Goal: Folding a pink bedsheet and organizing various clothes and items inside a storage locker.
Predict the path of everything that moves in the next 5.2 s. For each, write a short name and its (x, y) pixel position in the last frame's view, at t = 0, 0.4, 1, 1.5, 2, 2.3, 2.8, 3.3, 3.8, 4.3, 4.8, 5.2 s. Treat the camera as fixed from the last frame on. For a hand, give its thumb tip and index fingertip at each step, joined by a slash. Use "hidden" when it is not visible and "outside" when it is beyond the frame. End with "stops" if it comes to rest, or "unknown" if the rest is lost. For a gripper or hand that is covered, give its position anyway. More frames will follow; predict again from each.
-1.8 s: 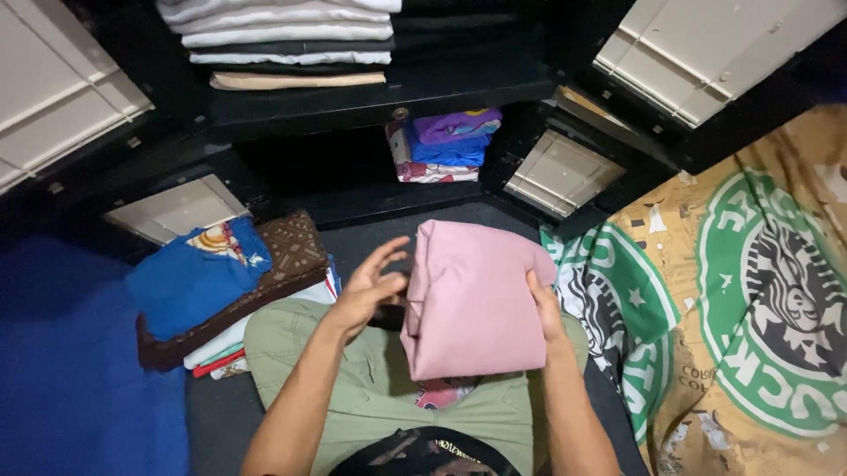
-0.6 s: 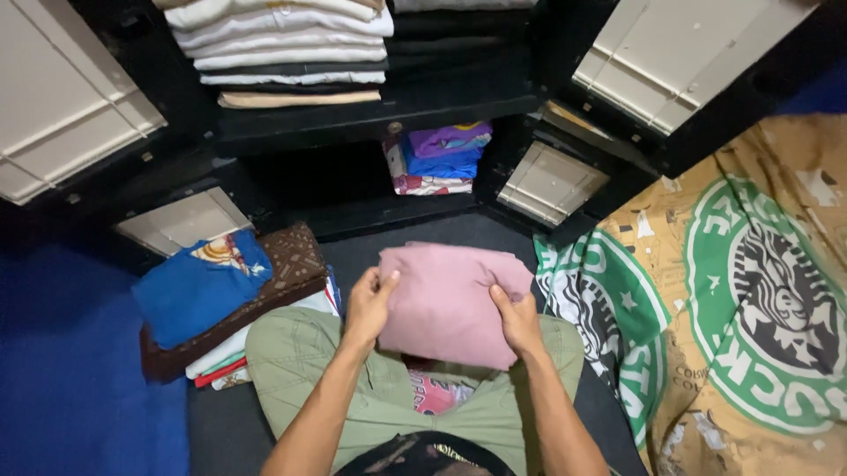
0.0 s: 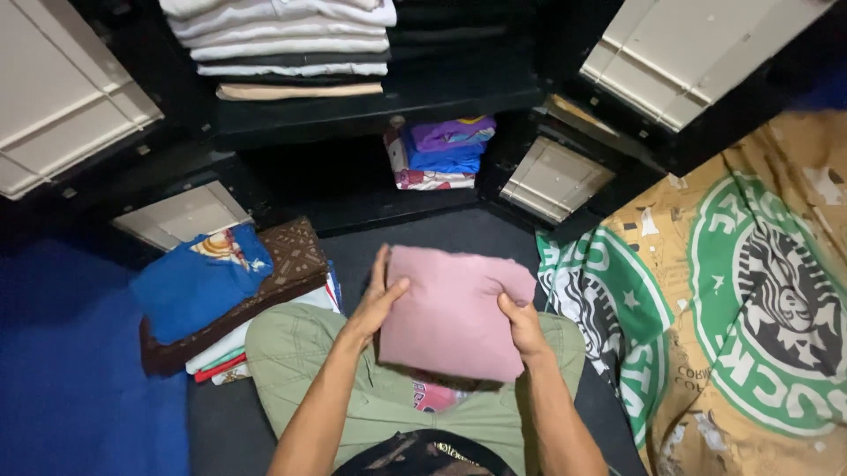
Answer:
pink bedsheet: (454, 312) (430, 312) (433, 314) (441, 310) (426, 284) (417, 297) (431, 282) (429, 262) (449, 224) (444, 243) (429, 256) (429, 257)
left hand: (409, 281)/(387, 247) (383, 284)/(380, 269) (378, 289)/(360, 275) (402, 283)/(387, 248) (379, 260)/(372, 248) (388, 265)/(385, 249) (358, 214)/(363, 195) (401, 257)/(393, 248) (439, 256)/(408, 225) (411, 251)/(405, 263) (401, 269)/(391, 242) (410, 296)/(407, 262)
right hand: (494, 294)/(499, 273) (480, 287)/(483, 285) (492, 279)/(495, 269) (502, 271)/(510, 249) (490, 275)/(503, 271) (459, 316)/(451, 255) (475, 273)/(471, 265) (476, 260)/(473, 240) (467, 268)/(480, 233) (481, 256)/(493, 231) (467, 249)/(489, 226) (495, 253)/(495, 228)

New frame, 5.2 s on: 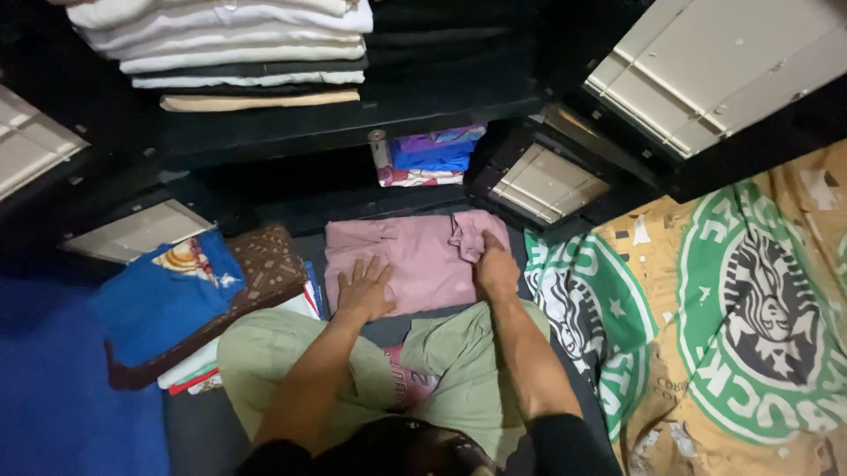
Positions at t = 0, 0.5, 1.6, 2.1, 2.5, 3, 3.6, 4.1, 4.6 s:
left hand: (395, 303)/(392, 266) (458, 278)/(464, 256) (400, 253)/(396, 242) (382, 282)/(382, 266) (321, 281)/(319, 273) (385, 308)/(371, 272) (332, 291)/(331, 278) (328, 294)/(324, 282) (422, 314)/(403, 276)
right hand: (484, 257)/(484, 230) (518, 243)/(512, 226) (434, 262)/(428, 243) (415, 261)/(418, 250) (367, 274)/(373, 254) (427, 251)/(427, 243) (355, 288)/(345, 263) (353, 264)/(357, 256) (402, 267)/(411, 253)

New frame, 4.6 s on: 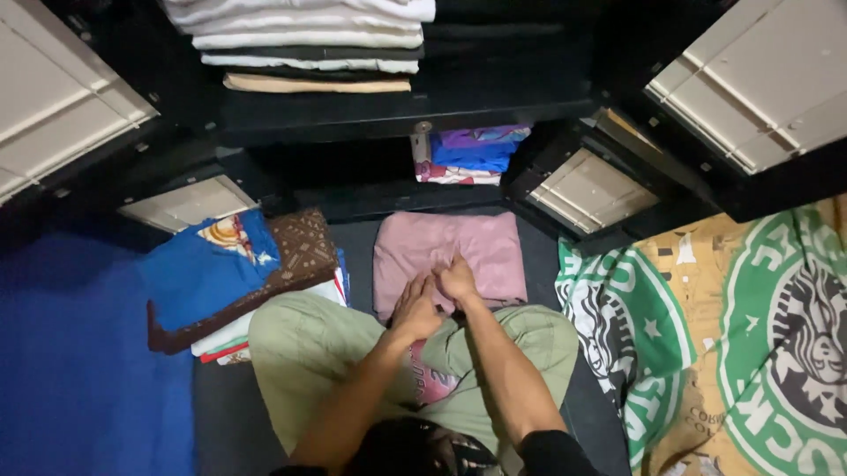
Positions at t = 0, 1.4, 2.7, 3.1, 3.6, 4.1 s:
pink bedsheet: (447, 259) (441, 263) (450, 264) (447, 261) (455, 263) (465, 251)
left hand: (448, 316)/(433, 276) (427, 279)/(415, 261) (467, 297)/(463, 262) (469, 299)/(457, 259) (451, 261)/(430, 251) (404, 254)/(399, 227)
right hand: (433, 267)/(442, 254) (434, 251)/(430, 259) (473, 210)/(490, 201) (466, 238)/(476, 223) (479, 242)/(486, 254) (499, 244)/(504, 225)

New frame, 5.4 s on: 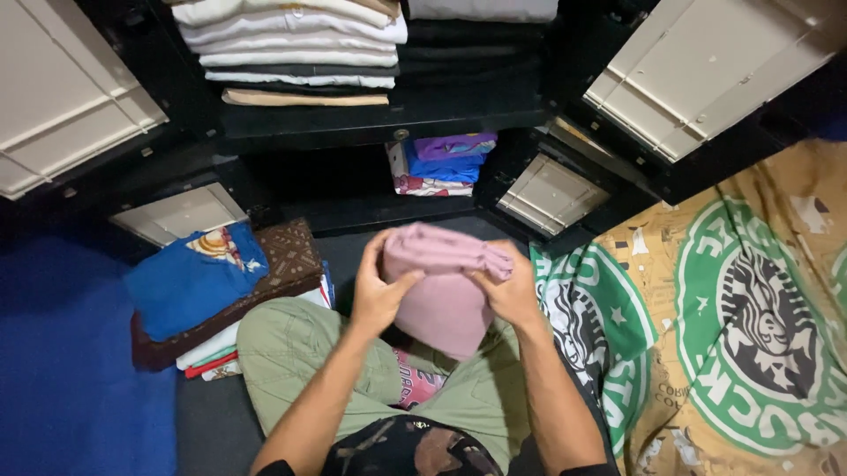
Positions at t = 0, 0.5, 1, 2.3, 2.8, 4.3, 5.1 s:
pink bedsheet: (443, 286) (404, 267) (428, 249) (455, 158) (462, 163) (476, 183) (495, 317)
stack of purple, blue and patterned folded linens: (441, 165) (441, 165) (441, 165) hidden hidden (401, 200) (442, 184)
left hand: (423, 273)/(394, 234) (380, 261)/(414, 258) (379, 238)/(398, 237) (392, 128)/(414, 123) (425, 137)/(437, 141) (411, 221)/(418, 228) (444, 297)/(444, 260)
right hand: (464, 269)/(477, 247) (446, 337)/(443, 310) (468, 259)/(478, 234) (490, 147)/(505, 142) (474, 157)/(480, 153) (498, 190)/(482, 187) (532, 337)/(521, 318)

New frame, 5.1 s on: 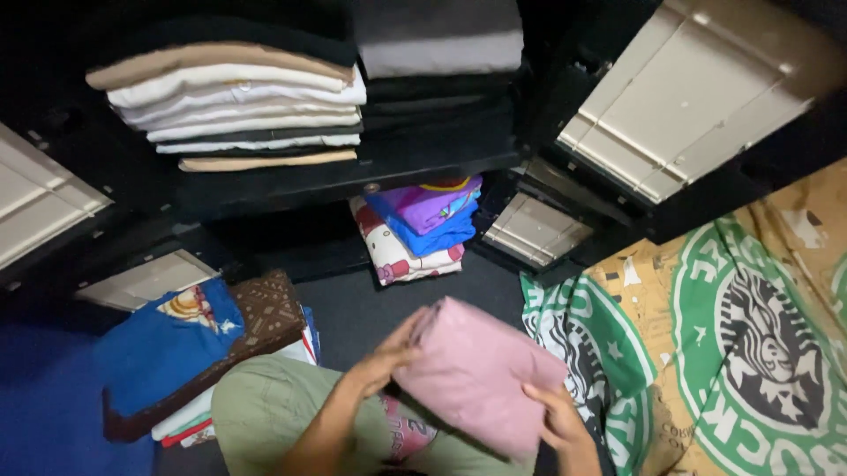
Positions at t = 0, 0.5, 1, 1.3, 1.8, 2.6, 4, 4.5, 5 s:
pink bedsheet: (479, 374) (481, 413) (481, 413) (481, 413) (481, 413) (481, 413) (485, 441) (472, 390) (455, 326)
stack of purple, blue and patterned folded linens: (418, 227) (418, 227) (415, 231) (414, 231) (415, 230) (420, 232) (424, 268) stops
left hand: (424, 354)/(426, 307) (418, 316)/(413, 301) (410, 263)/(387, 236) (401, 225)/(391, 221) (421, 231)/(397, 222) (421, 230)/(376, 216) (444, 379)/(457, 354) (448, 361)/(457, 337) (444, 326)/(414, 289)
right hand: (523, 388)/(510, 365) (562, 350)/(584, 317) (445, 215)/(437, 203) (449, 213)/(436, 207) (446, 198)/(441, 203) (465, 230)/(468, 216) (487, 420)/(497, 383) (483, 386)/(476, 342) (489, 286)/(484, 272)

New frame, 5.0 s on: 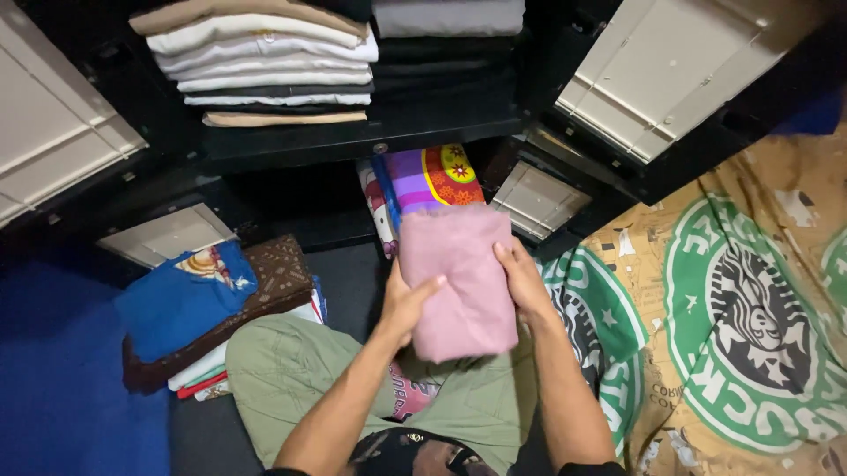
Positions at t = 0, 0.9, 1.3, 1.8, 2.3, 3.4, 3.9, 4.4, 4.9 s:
pink bedsheet: (458, 282) (450, 187) (444, 185) (444, 186) (439, 197) (425, 187) (429, 184) (429, 178) (427, 174)
stack of purple, blue and patterned folded linens: (421, 184) (421, 184) (421, 184) (411, 205) (411, 215) (417, 197) (417, 181) (421, 167) (416, 160)
left hand: (448, 279)/(420, 248) (431, 156)/(416, 168) (410, 158)/(400, 172) (382, 214)/(362, 216) (383, 198)/(365, 202) (404, 228)/(384, 207) (384, 224)/(378, 205) (389, 207)/(381, 207) (401, 216)/(393, 206)
right hand: (491, 243)/(487, 233) (474, 180)/(485, 173) (470, 180)/(480, 178) (494, 218)/(481, 221) (454, 223)/(449, 239) (454, 221)/(461, 208) (439, 209)/(444, 217) (428, 219)/(431, 218) (440, 176)/(446, 189)

